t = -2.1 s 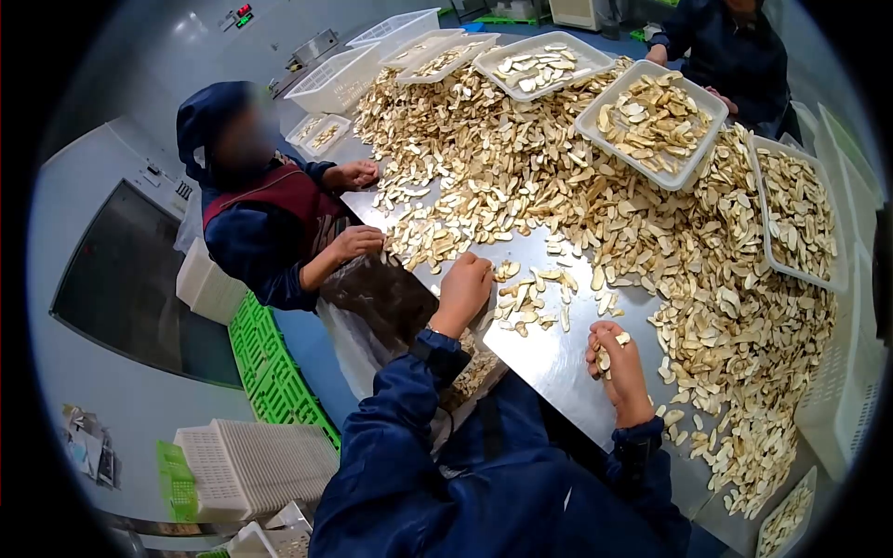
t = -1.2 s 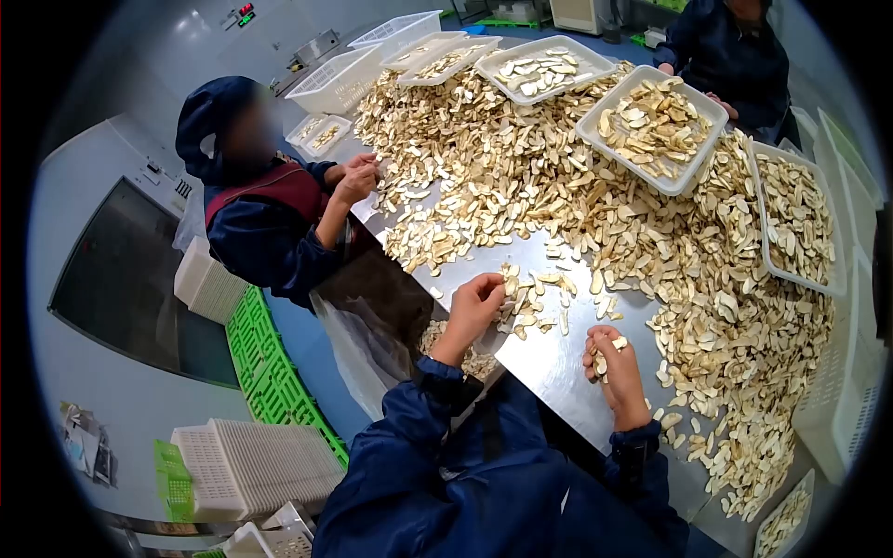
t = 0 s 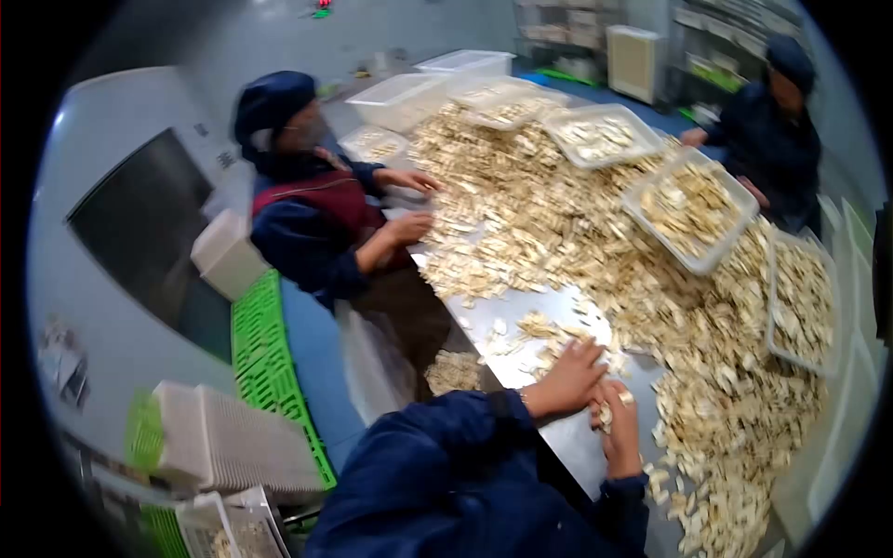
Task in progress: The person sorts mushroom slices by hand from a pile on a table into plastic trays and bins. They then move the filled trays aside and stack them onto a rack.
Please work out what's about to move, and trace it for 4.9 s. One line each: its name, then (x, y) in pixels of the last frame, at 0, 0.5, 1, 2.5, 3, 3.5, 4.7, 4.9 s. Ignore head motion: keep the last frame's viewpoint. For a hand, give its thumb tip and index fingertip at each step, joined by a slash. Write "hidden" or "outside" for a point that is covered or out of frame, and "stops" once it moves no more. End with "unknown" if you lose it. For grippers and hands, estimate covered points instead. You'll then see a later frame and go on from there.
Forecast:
small heap of mushroom slices: (550, 346) (479, 319) (465, 311) hidden hidden hidden hidden hidden
left hand: (597, 390)/(605, 365) (514, 335)/(516, 326) (506, 325)/(502, 308) (562, 370)/(562, 363) stops

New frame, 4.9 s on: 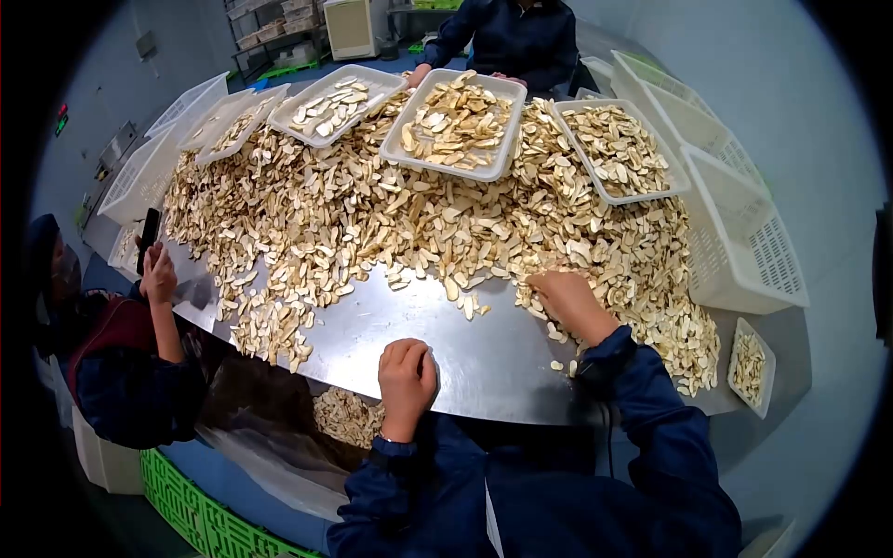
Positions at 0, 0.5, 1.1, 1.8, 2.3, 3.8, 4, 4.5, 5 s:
pale mushroom slice: hidden hidden (542, 282) (528, 340) (508, 123) hidden hidden hidden hidden
tan mushroom slice: hidden hidden hidden hidden hidden hidden hidden (547, 315) (547, 297)
right hand: (540, 289)/(531, 282) (534, 307)/(536, 306) (551, 268)/(534, 265) (533, 342)/(528, 341) (509, 128)/(501, 110) (611, 264)/(605, 254) (586, 302)/(582, 286) (549, 331)/(549, 313) (561, 306)/(564, 309)

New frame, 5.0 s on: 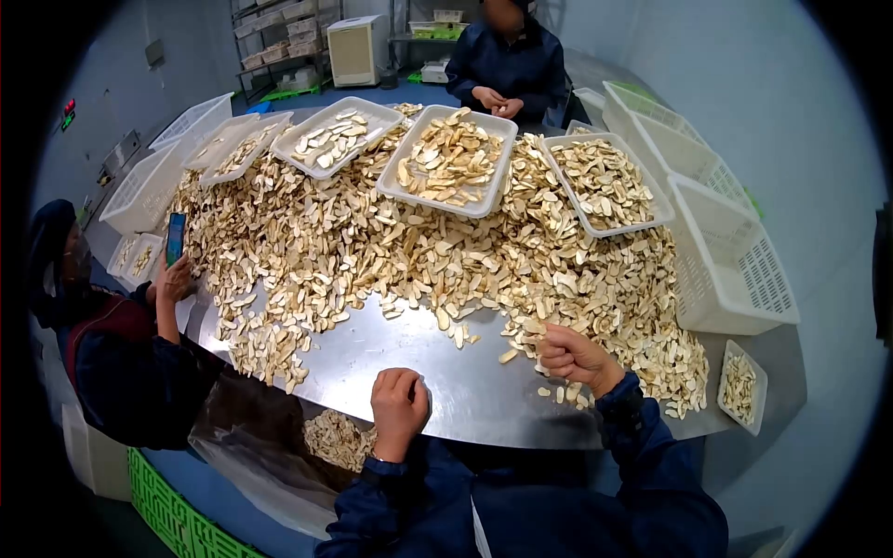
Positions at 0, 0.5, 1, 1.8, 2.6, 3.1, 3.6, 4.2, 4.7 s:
tan mushroom slice: (533, 326) (594, 256) hidden hidden hidden hidden hidden hidden hidden
right hand: (546, 335)/(550, 338) (591, 271)/(566, 262) (558, 329)/(544, 325) (572, 339)/(572, 334) (582, 345)/(579, 338) (561, 362)/(561, 349) (573, 346)/(571, 340) (575, 361)/(577, 348) (577, 354)/(576, 347)

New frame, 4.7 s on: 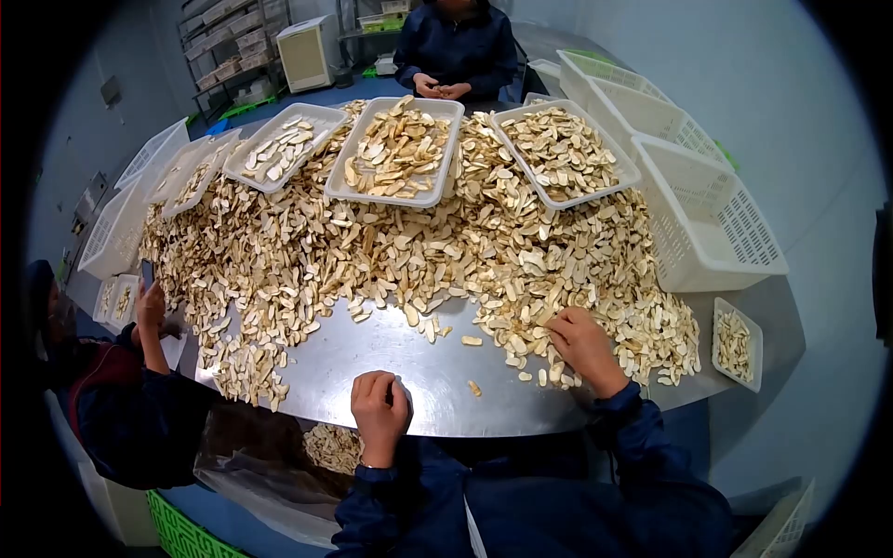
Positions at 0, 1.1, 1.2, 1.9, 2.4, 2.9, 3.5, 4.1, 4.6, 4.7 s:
long mushroom slice: (544, 329) (604, 195) (618, 185) hidden hidden hidden hidden hidden hidden hidden
right hand: (553, 334)/(551, 327) (594, 206)/(591, 189) (611, 185)/(621, 165) (501, 327)/(499, 315) (467, 332)/(465, 328) (468, 358)/(464, 356) (456, 299)/(446, 301) (394, 152)/(391, 148) (404, 147)/(411, 148) (463, 112)/(457, 118)

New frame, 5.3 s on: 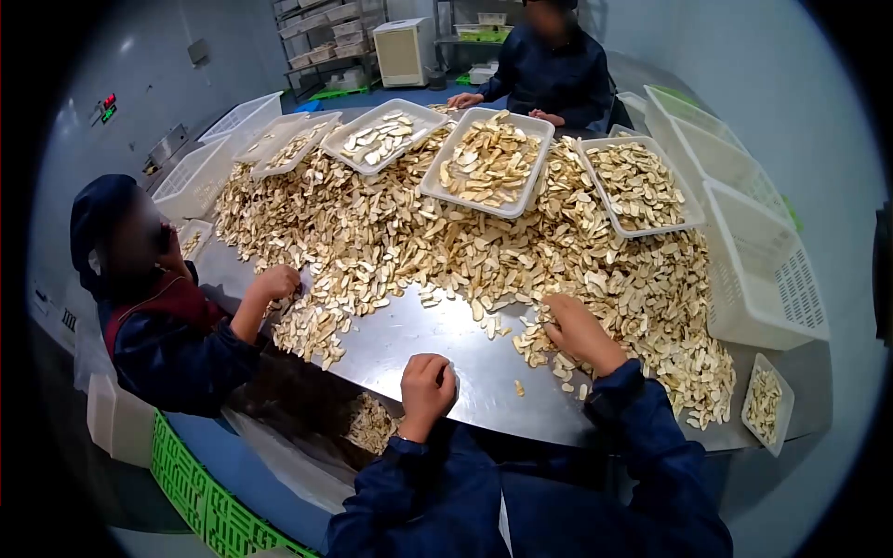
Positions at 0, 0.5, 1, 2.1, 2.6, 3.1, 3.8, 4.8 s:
left hand: (447, 367)/(447, 365) (445, 367)/(445, 365) (442, 368)/(442, 366) (439, 368)/(439, 366) (438, 365)/(438, 363) (442, 368)/(440, 362) (427, 358)/(439, 352) (426, 359)/(441, 360)
right hand: (546, 324)/(547, 304) (487, 314)/(482, 304) (485, 304)/(475, 297) (467, 330)/(471, 329) (458, 303)/(460, 300) (466, 315)/(468, 312) (452, 313)/(454, 309) (503, 266)/(506, 274)

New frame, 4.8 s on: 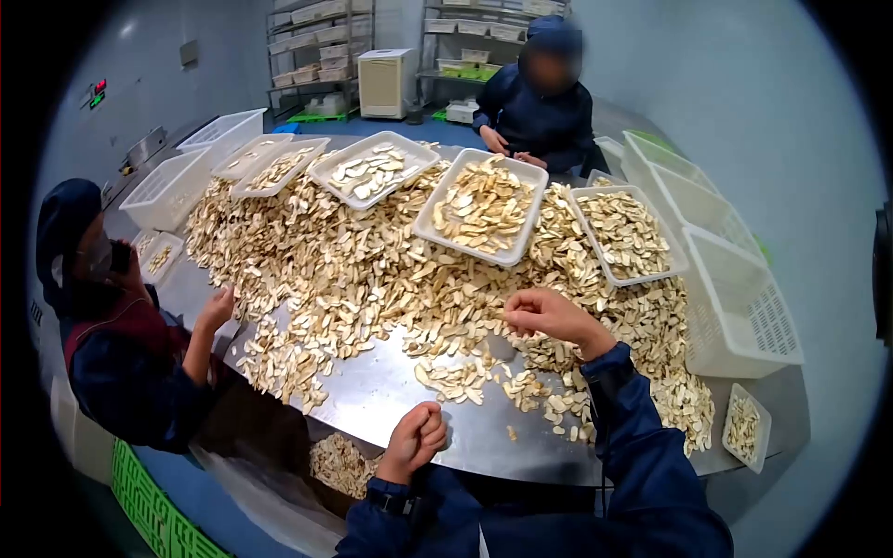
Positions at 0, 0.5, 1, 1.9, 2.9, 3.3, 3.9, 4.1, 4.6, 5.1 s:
few white mushroom slices: hidden hidden hidden hidden hidden (497, 431) (465, 436) (468, 435) (412, 416) (441, 423)
left hand: (421, 408)/(437, 409) (427, 416)/(439, 418) (425, 411)/(439, 408) (427, 411)/(442, 406) (448, 428)/(464, 426) (506, 417)/(516, 403) (471, 419)/(478, 409) (474, 417)/(476, 400) (409, 393)/(412, 382) (445, 402)/(455, 393)
right hand: (508, 316)/(508, 324) (502, 344)/(496, 339) (455, 349)/(452, 344) (486, 367)/(478, 360) (489, 361)/(486, 352) (468, 364)/(464, 352) (413, 379)/(400, 366) (445, 332)/(433, 321) (424, 333)/(421, 331) (429, 354)/(431, 351)

